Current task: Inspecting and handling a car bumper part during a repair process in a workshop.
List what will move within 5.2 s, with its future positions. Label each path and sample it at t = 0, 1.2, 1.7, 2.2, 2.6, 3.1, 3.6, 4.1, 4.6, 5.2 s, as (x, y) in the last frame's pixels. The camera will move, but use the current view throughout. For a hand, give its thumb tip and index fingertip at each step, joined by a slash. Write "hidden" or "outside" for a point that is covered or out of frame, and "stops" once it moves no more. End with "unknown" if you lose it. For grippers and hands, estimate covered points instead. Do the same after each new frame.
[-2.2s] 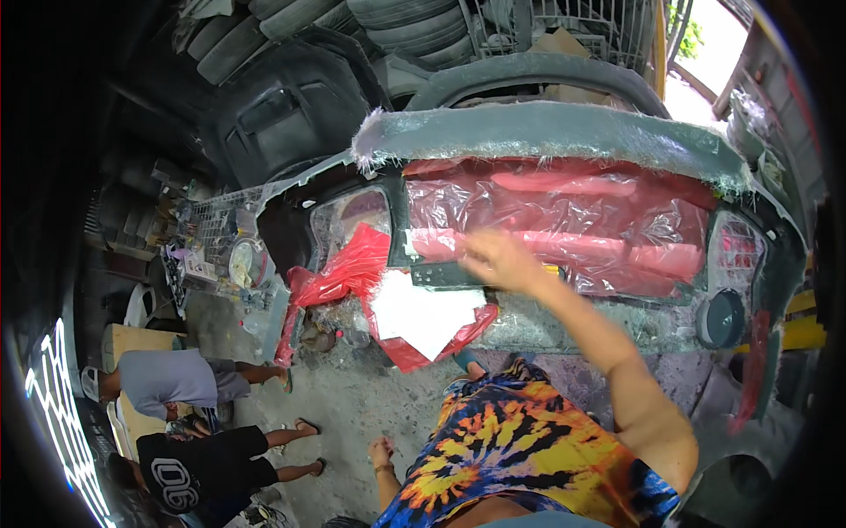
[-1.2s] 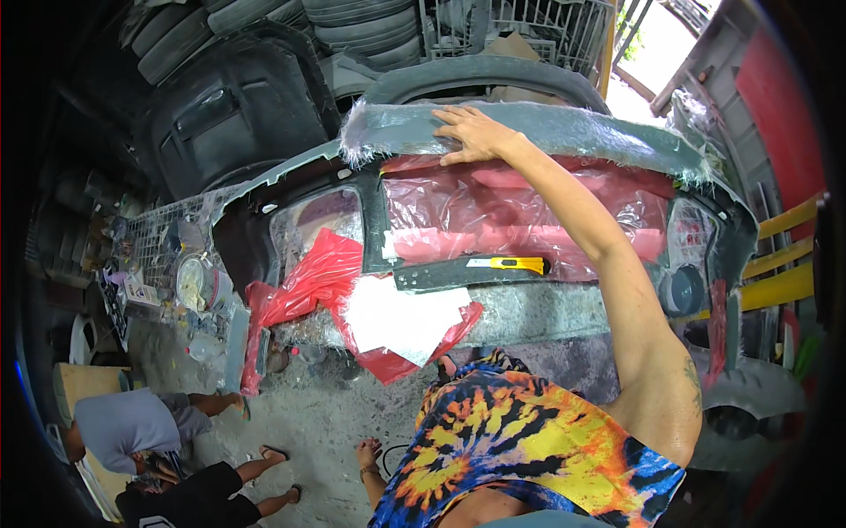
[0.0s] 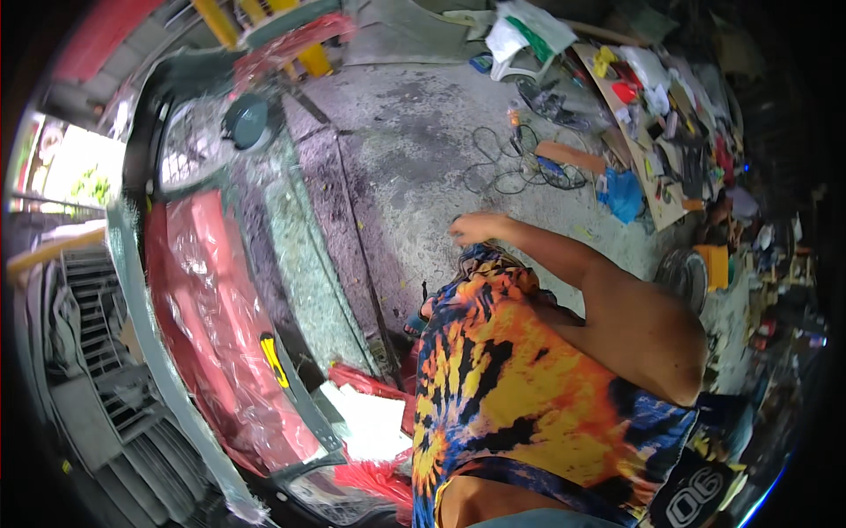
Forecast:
grey curved fiberglass bumper piece: hidden (629, 116) (629, 116) (629, 116) (629, 116) (629, 116) (629, 116) (626, 111) (640, 115) (653, 120)
left hand: (393, 415)/(395, 421) (574, 118)/(578, 108) (710, 101)/(707, 103) (753, 155)/(748, 161) (627, 117)/(621, 114) (763, 115)/(760, 124) (606, 114)/(598, 105) (589, 182)/(577, 186) (606, 170)/(598, 170) (645, 163)/(631, 148)
right hand: (459, 244)/(454, 235) (573, 125)/(551, 116) (583, 173)/(580, 173) (587, 230)/(583, 232) (583, 276)/(582, 278) (631, 199)/(626, 203) (620, 154)/(621, 162) (608, 126)/(618, 130) (625, 128)/(631, 130) (645, 139)/(634, 135)

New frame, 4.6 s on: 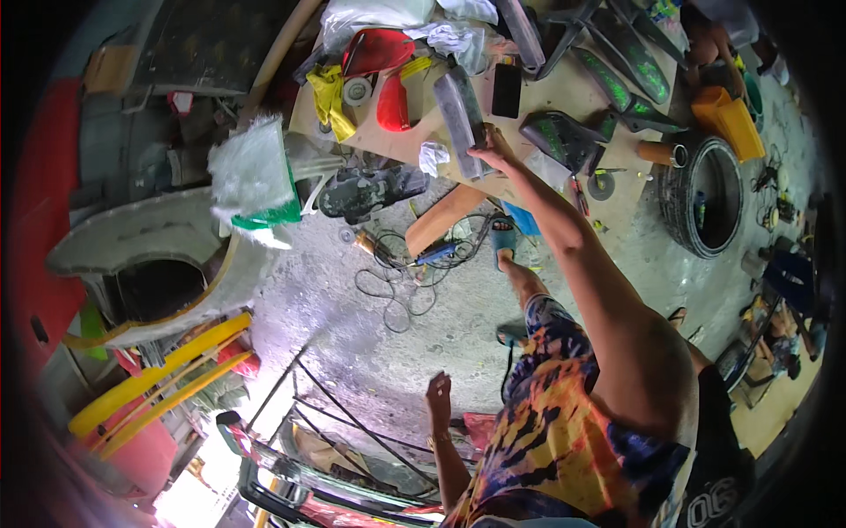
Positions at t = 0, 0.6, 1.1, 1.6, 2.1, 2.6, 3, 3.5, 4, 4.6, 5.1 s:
grey curved fiberglass bumper piece: (463, 123) (413, 413) (423, 456) (417, 455) (412, 458) (420, 452) (424, 455) (407, 455) (428, 464) stops
left hand: (447, 379)/(443, 372) (468, 397)/(443, 379) (421, 428)/(407, 418) (406, 433)/(394, 423) (429, 433)/(413, 419) (428, 424)/(428, 413) (441, 428)/(435, 416) (407, 437)/(403, 428) (414, 451)/(412, 434) (432, 445)/(429, 429) (441, 444)/(433, 430)
right hand: (466, 154)/(481, 128) (441, 388)/(434, 361) (447, 436)/(427, 411) (434, 440)/(415, 415) (430, 443)/(409, 421) (426, 429)/(420, 412) (425, 432)/(428, 411) (405, 434)/(413, 415) (415, 438)/(424, 425) (441, 444)/(439, 434) (447, 444)/(443, 433)

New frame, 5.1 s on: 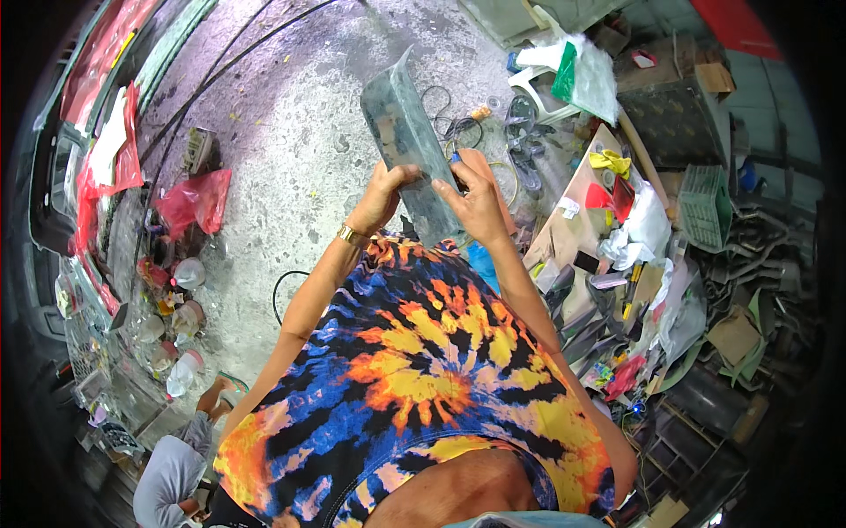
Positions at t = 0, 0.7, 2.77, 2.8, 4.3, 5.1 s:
grey curved fiberglass bumper piece: (410, 149) (420, 162) (420, 157) (420, 156) (412, 165) (370, 147)
left hand: (408, 168)/(419, 158) (391, 147)/(427, 150) (384, 160)/(425, 159) (385, 160)/(424, 159) (375, 138)/(395, 130) (328, 125)/(385, 115)
right hand: (437, 184)/(443, 177) (444, 192)/(429, 172) (436, 209)/(430, 172) (437, 208)/(429, 173) (409, 142)/(400, 110) (440, 215)/(435, 192)

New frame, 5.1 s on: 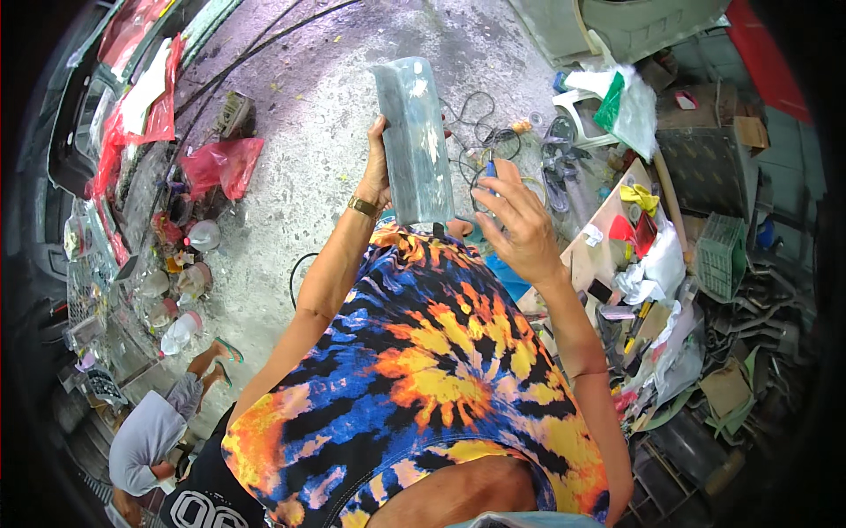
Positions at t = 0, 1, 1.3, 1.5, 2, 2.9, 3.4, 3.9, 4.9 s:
grey curved fiberglass bumper piece: (415, 141) (392, 118) (341, 89) (295, 70) (241, 91) (253, 69) (261, 110) (248, 132) (271, 137)
left hand: (378, 112)/(434, 113) (384, 132)/(402, 111) (344, 106)/(351, 86) (298, 79)/(322, 49) (176, 132)/(232, 53) (188, 83)/(242, 34) (204, 128)/(241, 81) (194, 157)/(224, 91) (209, 175)/(219, 99)
right hand: (478, 223)/(477, 199) (438, 150)/(442, 157) (379, 77)/(387, 85) (345, 23)/(361, 41) (363, 22)/(376, 35) outside/(267, 11) (348, 125)/(378, 124) (390, 86)/(405, 98) (376, 112)/(353, 105)

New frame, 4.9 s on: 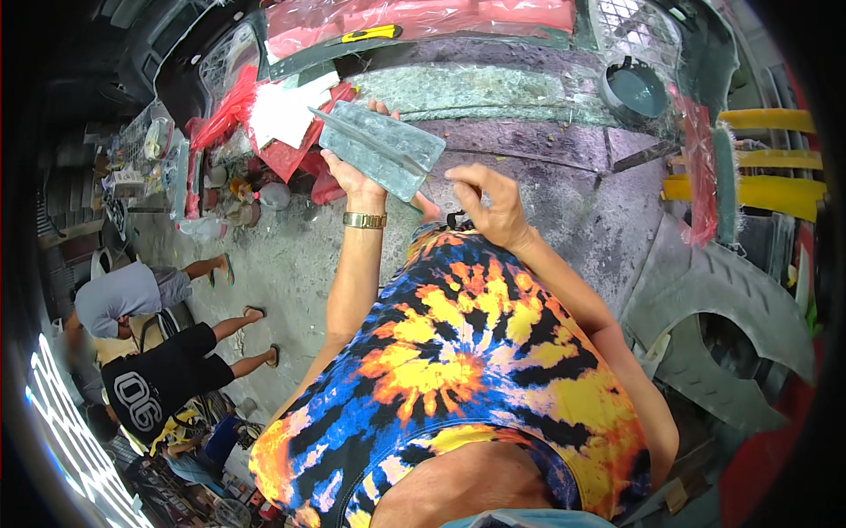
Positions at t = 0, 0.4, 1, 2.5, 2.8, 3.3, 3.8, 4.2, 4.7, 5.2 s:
grey curved fiberglass bumper piece: (379, 148) (371, 148) (363, 127) (476, 106) (483, 112) (479, 110) (481, 125) (478, 126) (467, 128) (455, 139)
left hand: (320, 148)/(355, 99) (303, 154)/(342, 102) (300, 143)/(329, 97) (490, 185)/(476, 184) (430, 163)/(421, 170) (491, 186)/(466, 185) (464, 181)/(463, 167) (462, 174)/(461, 136) (459, 154)/(438, 116) (402, 133)/(419, 118)
right hand: (459, 183)/(447, 172) (433, 224)/(415, 205) (421, 188)/(423, 194) (497, 110)/(489, 107) (505, 114)/(497, 112) (498, 118)/(496, 116) (502, 129)/(493, 123) (496, 133)/(482, 124) (488, 136)/(485, 131) (487, 155)/(497, 146)

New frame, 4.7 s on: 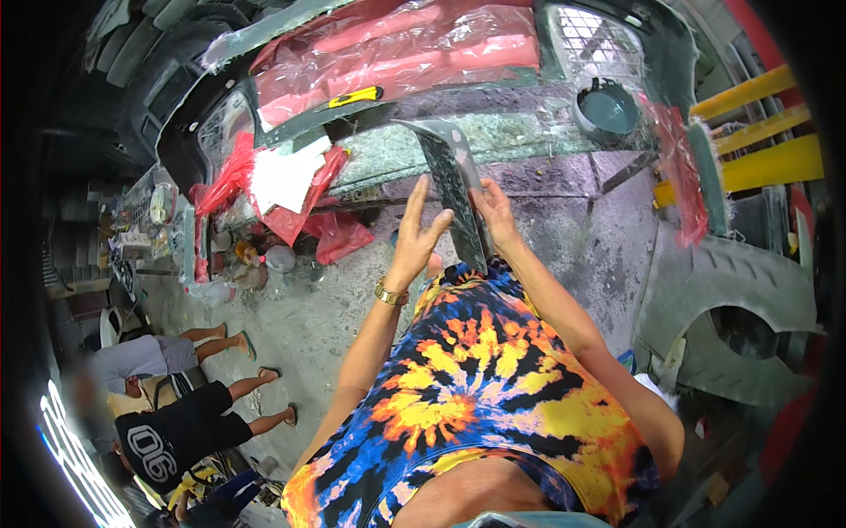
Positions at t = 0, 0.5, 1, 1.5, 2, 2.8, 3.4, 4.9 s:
grey curved fiberglass bumper piece: (453, 187) (443, 200) (440, 209) (435, 223) (438, 227) (435, 232) (456, 226) (433, 247)
left hand: (448, 214)/(425, 180) (394, 201)/(408, 185) (401, 224)/(406, 227) (384, 219)/(388, 224) (392, 223)/(389, 205) (374, 219)/(374, 226) (408, 247)/(403, 256) (431, 233)/(434, 229)
right hand: (473, 192)/(470, 188) (474, 210)/(482, 201) (487, 222)/(483, 210) (488, 230)/(480, 220) (492, 229)/(483, 220) (491, 233)/(480, 223) (493, 232)/(481, 226) (439, 207)/(445, 209)

